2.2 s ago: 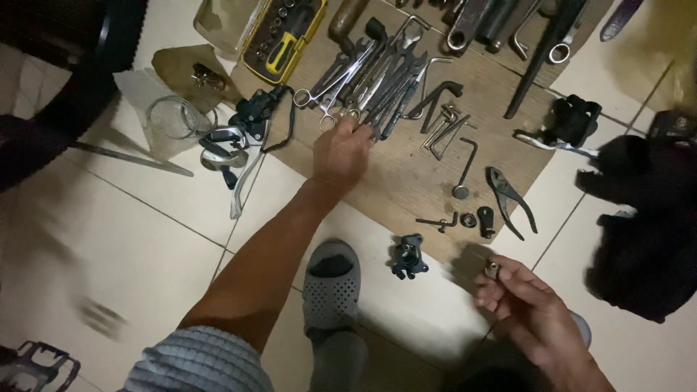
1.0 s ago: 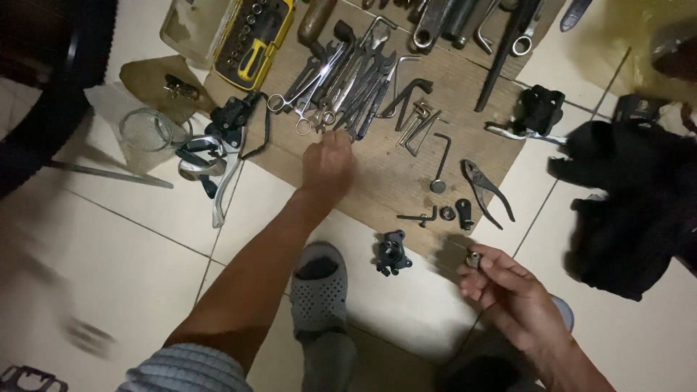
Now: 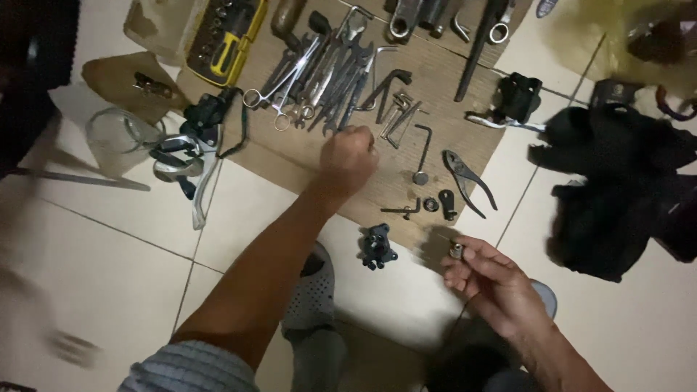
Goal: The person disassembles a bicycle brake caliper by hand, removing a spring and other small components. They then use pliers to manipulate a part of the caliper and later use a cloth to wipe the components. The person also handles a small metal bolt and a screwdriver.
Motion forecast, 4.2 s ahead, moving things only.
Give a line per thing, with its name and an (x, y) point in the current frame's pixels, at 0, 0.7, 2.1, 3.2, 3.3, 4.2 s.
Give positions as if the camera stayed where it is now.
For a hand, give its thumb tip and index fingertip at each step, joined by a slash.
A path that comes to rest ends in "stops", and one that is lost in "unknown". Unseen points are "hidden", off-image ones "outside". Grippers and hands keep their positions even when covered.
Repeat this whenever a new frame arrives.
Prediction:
small cylindrical metal caliper part with coil spring: (456, 250) (458, 247) (463, 254) (463, 235) (471, 232) (468, 239)
left hand: (368, 147)/(368, 146) (394, 172)/(390, 173) (323, 134)/(315, 127) (318, 118)/(312, 114) (322, 120)/(313, 113) (347, 129)/(334, 127)
right hand: (472, 255)/(456, 241) (472, 253)/(454, 237) (479, 257)/(458, 247) (478, 236)/(464, 220) (485, 234)/(470, 218) (481, 240)/(463, 228)

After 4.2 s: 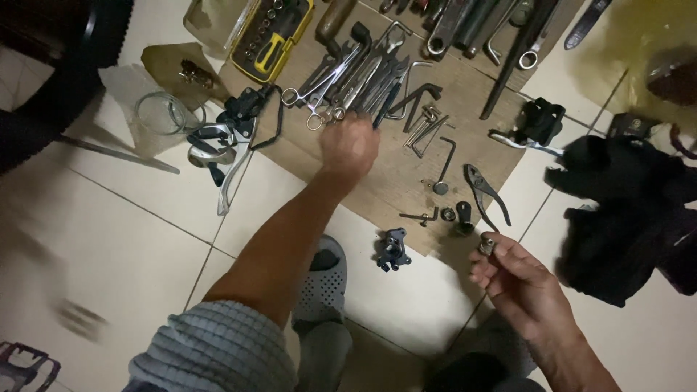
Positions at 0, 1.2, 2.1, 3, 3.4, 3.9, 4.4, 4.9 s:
small cylindrical metal caliper part with coil spring: (487, 246) (488, 246) (484, 252) (486, 255) (484, 255) (486, 257) (500, 236) (515, 238)
bunch of steel wrenches: (376, 81) (371, 83) (380, 72) (389, 68) (386, 66) (392, 65) (422, 95) (422, 95)
left hand: (375, 132)/(362, 129) (365, 135)/(348, 138) (363, 117)/(347, 96) (368, 120)/(346, 92) (349, 104)/(340, 106) (359, 100)/(358, 107) (390, 140)/(376, 134) (514, 246)/(523, 224)
right hand: (500, 248)/(482, 236) (502, 249)/(483, 236) (500, 256)/(478, 241) (502, 259)/(480, 246) (499, 260)/(477, 247) (501, 259)/(482, 249) (514, 245)/(503, 226) (528, 245)/(513, 225)

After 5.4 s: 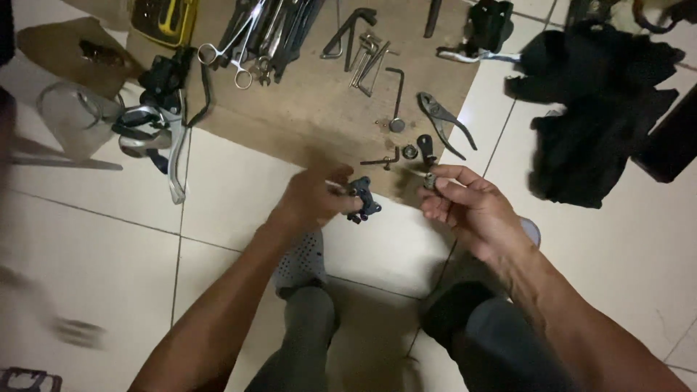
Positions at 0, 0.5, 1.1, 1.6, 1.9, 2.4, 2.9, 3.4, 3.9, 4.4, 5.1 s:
small cylindrical metal caliper part with coil spring: (430, 181) (419, 187) (422, 182) (427, 181) (431, 182) (433, 182) (430, 184) (417, 213) (418, 206) (419, 204) (424, 204)
left hand: (364, 202)/(347, 171) (405, 211)/(392, 164) (408, 190)/(410, 168) (417, 183)/(418, 167) (417, 183)/(422, 172) (422, 188)/(427, 168) (413, 185)/(424, 176) (408, 218)/(407, 206) (407, 206)/(409, 195) (411, 203)/(412, 190) (430, 214)/(432, 187)
right hand: (443, 184)/(436, 171) (434, 188)/(423, 175) (430, 198)/(428, 164) (435, 194)/(435, 163) (437, 193)/(434, 166) (435, 197)/(436, 166) (436, 199)/(433, 170) (423, 225)/(418, 203) (427, 219)/(426, 195) (427, 218)/(425, 194) (432, 218)/(427, 194)

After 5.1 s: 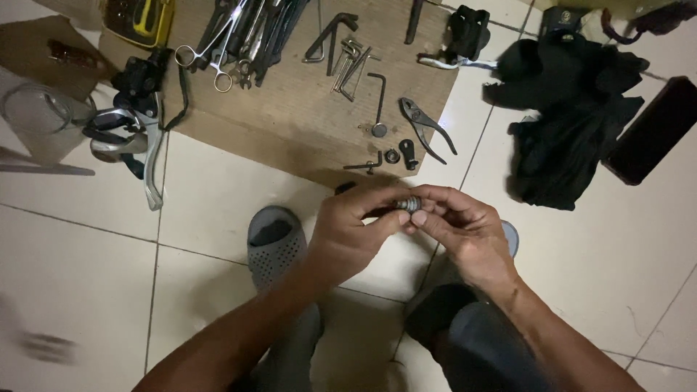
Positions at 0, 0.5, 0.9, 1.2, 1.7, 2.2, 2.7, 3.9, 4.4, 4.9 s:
left hand: (416, 213)/(418, 186) (416, 217)/(419, 189) (413, 214)/(416, 189) (416, 223)/(410, 196) (408, 227)/(408, 203) (409, 225)/(398, 192) (415, 222)/(404, 191) (409, 225)/(403, 204) (411, 223)/(404, 198) (409, 220)/(407, 193)
right hand: (418, 218)/(413, 193) (425, 209)/(411, 193) (434, 203)/(410, 195) (431, 214)/(408, 205) (424, 219)/(421, 210) (417, 214)/(411, 204) (425, 210)/(412, 205) (422, 206)/(415, 203) (430, 202)/(423, 200) (420, 214)/(418, 198)

